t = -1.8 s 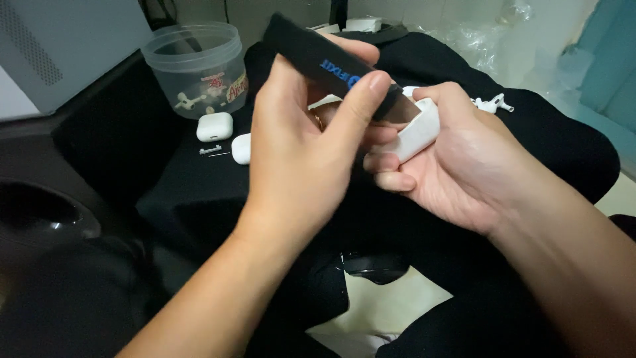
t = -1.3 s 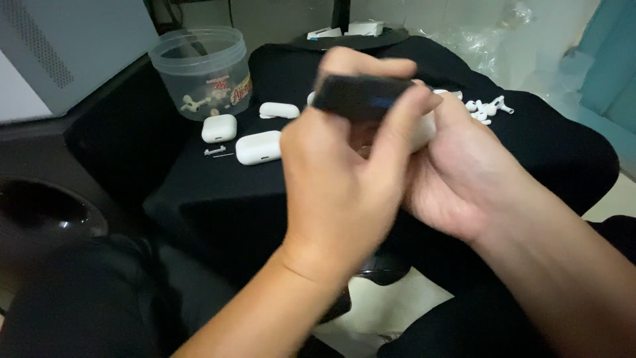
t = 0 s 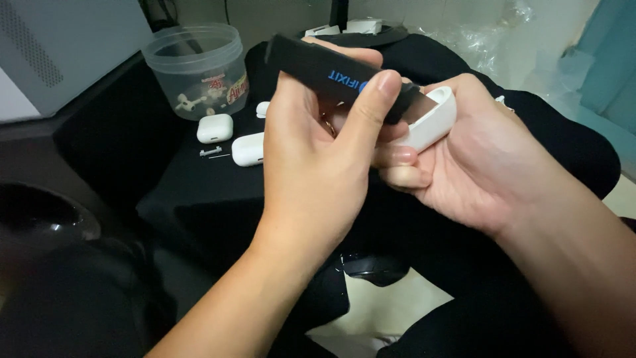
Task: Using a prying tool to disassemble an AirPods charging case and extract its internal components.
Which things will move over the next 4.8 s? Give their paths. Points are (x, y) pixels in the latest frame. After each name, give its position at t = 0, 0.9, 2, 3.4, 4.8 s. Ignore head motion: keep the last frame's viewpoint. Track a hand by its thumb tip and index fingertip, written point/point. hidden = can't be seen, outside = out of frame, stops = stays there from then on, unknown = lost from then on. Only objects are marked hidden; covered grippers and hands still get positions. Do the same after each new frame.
black iFixit prying tool: (343, 80) (401, 112) (373, 115) (276, 46) (327, 62)
white lidless charging case shell: (429, 121) (452, 105) (441, 110) (416, 122) (460, 99)
small gray hinge piece: hidden hidden hidden (379, 88) (360, 84)
white plastic insert with two holes: hidden hidden hidden (402, 98) (399, 83)
left hand: (390, 79)/(372, 62) (439, 102)/(430, 98) (423, 99)/(399, 108) (308, 58)/(332, 62) (373, 88)/(367, 91)
right hand: (412, 112)/(400, 111) (394, 113)/(386, 100) (427, 107)/(425, 92) (422, 69)/(377, 94) (393, 89)/(403, 96)

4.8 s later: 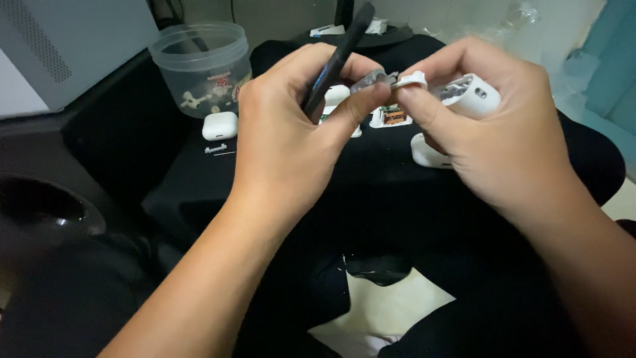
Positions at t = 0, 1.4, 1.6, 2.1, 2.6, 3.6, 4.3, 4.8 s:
black iFixit prying tool: (338, 60) (285, 91) (280, 83) (297, 67) (298, 69) (377, 92) (317, 101) (339, 74)
white lidless charging case shell: (469, 97) (455, 104) (457, 102) (453, 107) (446, 108) (427, 95) (409, 114) (419, 108)
small gray hinge piece: (370, 82) (287, 122) (276, 114) hidden hidden hidden hidden hidden
white plastic insert with two holes: (409, 81) (387, 114) (390, 111) (390, 107) (359, 93) (267, 104) stops
red circuit board and battery assembly: hidden hidden hidden hidden hidden (424, 87) (409, 112) (422, 103)
left hand: (383, 86)/(377, 88) (281, 117)/(282, 118) (267, 108)/(277, 110) (326, 82)/(320, 105) (332, 103)/(336, 94) (410, 95)/(400, 110) (288, 26)/(339, 50) (387, 80)/(385, 70)
right hand: (402, 87)/(411, 95) (394, 123)/(402, 124) (393, 120)/(403, 121) (387, 113)/(414, 121) (384, 119)/(382, 96) (452, 52)/(402, 82) (431, 87)/(408, 102) (444, 81)/(421, 96)

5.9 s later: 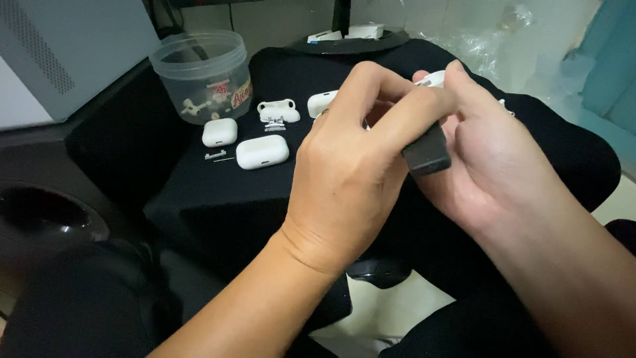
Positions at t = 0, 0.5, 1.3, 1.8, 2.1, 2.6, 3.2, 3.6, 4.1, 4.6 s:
black iFixit prying tool: (425, 147) (430, 152) (342, 85) (337, 86) (336, 87) (412, 150) (400, 143) (370, 116) (349, 99) (404, 153)
white lidless charging case shell: (433, 82) (434, 87) (413, 104) (415, 103) (414, 102) (426, 75) (441, 101) (431, 103) (429, 104) (431, 94)
left hand: (405, 115)/(451, 103) (398, 124)/(454, 112) (394, 74)/(388, 70) (383, 73)/(381, 67) (381, 76)/(379, 69) (402, 129)/(446, 110) (423, 112)/(445, 95) (413, 96)/(423, 95) (400, 87)/(410, 83) (410, 142)/(448, 122)
right hand: (454, 62)/(420, 79) (459, 60)/(389, 83) (442, 56)/(400, 68) (447, 57)/(399, 70) (447, 55)/(401, 74) (444, 61)/(381, 82) (444, 69)/(411, 79) (440, 73)/(433, 85) (443, 69)/(422, 79) (438, 87)/(424, 98)

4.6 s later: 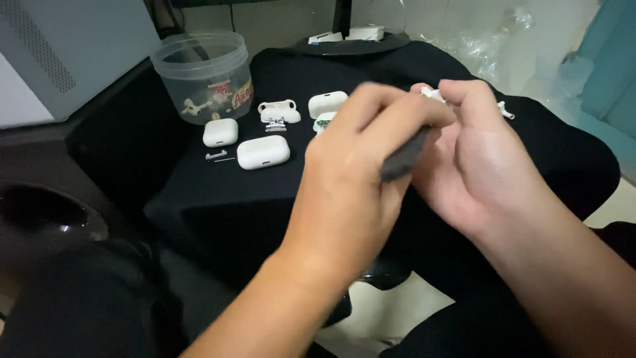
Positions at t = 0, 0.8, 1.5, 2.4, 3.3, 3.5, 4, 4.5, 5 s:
black iFixit prying tool: (405, 154) (421, 170) (302, 109) (296, 82) (296, 84) (303, 91) (214, 42) (274, 101) (271, 100)
white lidless charging case shell: (432, 95) (429, 96) (413, 125) (440, 83) (452, 75) (447, 80) (453, 84) (446, 94) (481, 82)
red circuit board and battery assembly: hidden hidden (398, 93) (370, 86) (372, 80) (365, 83) (267, 45) (286, 123) (282, 128)
left hand: (412, 143)/(449, 123) (404, 147)/(452, 121) (342, 80)/(362, 80) (358, 87)/(368, 67) (361, 96)/(361, 51) (367, 100)/(379, 72) (270, 56)/(261, 47) (275, 128)/(281, 109) (274, 128)/(278, 122)
right hand: (439, 89)/(425, 99) (431, 87)/(368, 90) (407, 97)/(384, 79) (390, 78)/(385, 76) (391, 74)/(385, 75) (382, 77)/(380, 76) (414, 73)/(408, 72) (418, 82)/(413, 84) (510, 40)/(463, 58)

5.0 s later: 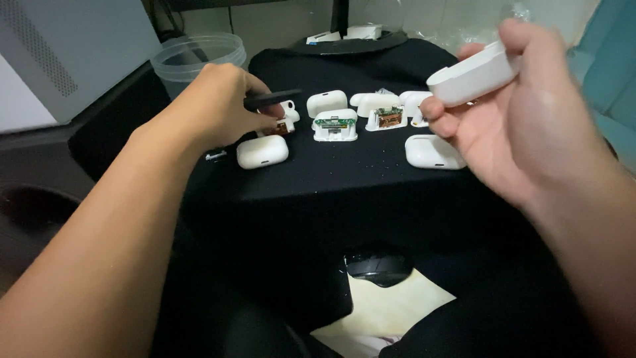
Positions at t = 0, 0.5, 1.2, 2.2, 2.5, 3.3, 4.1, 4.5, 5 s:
black iFixit prying tool: (270, 98) (269, 101) (263, 95) (254, 111) (246, 121) (210, 132) (351, 94) (351, 79) (304, 71)
white lidless charging case shell: (475, 75) (500, 72) (486, 64) (289, 130) (272, 135) stops
closed white AirPods case: (262, 152) (262, 152) (262, 152) (262, 154) (249, 161) (213, 162) stops
white AirPods case with hinged lid: (434, 152) (434, 152) (434, 152) (434, 152) (434, 152) (422, 128) (405, 104) (386, 114) (418, 134)
left hand: (274, 126)/(277, 120) (272, 120)/(273, 122) (269, 108)/(262, 110) (276, 161)/(254, 151) (260, 174)/(252, 160) (232, 166)/(213, 162) (370, 97)/(364, 148) (373, 88)/(388, 111) (280, 24)/(333, 45)
right hand: (504, 32)/(459, 52) (523, 19)/(497, 42) (514, 27)/(472, 38) (306, 134)/(297, 117) (290, 137)/(287, 122) (404, 148)/(421, 123) (382, 160)/(397, 78) (443, 68)/(374, 80) (447, 73)/(397, 107)

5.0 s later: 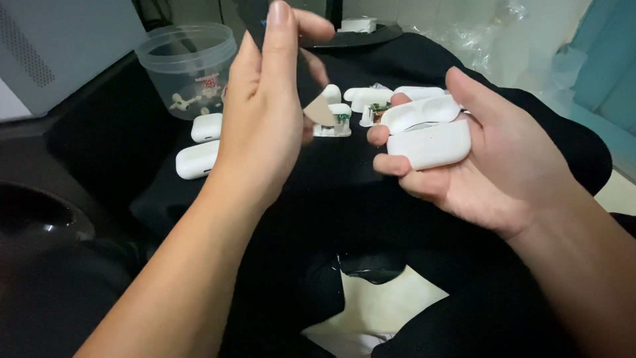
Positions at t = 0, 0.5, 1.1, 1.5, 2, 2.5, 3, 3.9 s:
black iFixit prying tool: (298, 65) (334, 64) (354, 90) (362, 92) (352, 93) (371, 103) (353, 115) (340, 125)
white AirPods case with hinged lid: (427, 135) (432, 128) (434, 127) (435, 129) (428, 138) (422, 152) (433, 155) (423, 154)
left hand: (273, 13)/(329, 38) (377, 58)/(365, 54) (405, 78)/(401, 73) (410, 86)/(409, 76) (399, 88)/(392, 84) (422, 101)/(414, 99) (400, 114)/(422, 105) (381, 129)/(390, 118)
right hand: (447, 69)/(394, 104) (449, 61)/(386, 106) (450, 61)/(394, 116) (442, 71)/(399, 122) (427, 77)/(362, 119) (391, 93)/(366, 129) (398, 113)/(377, 148) (401, 99)/(386, 146)

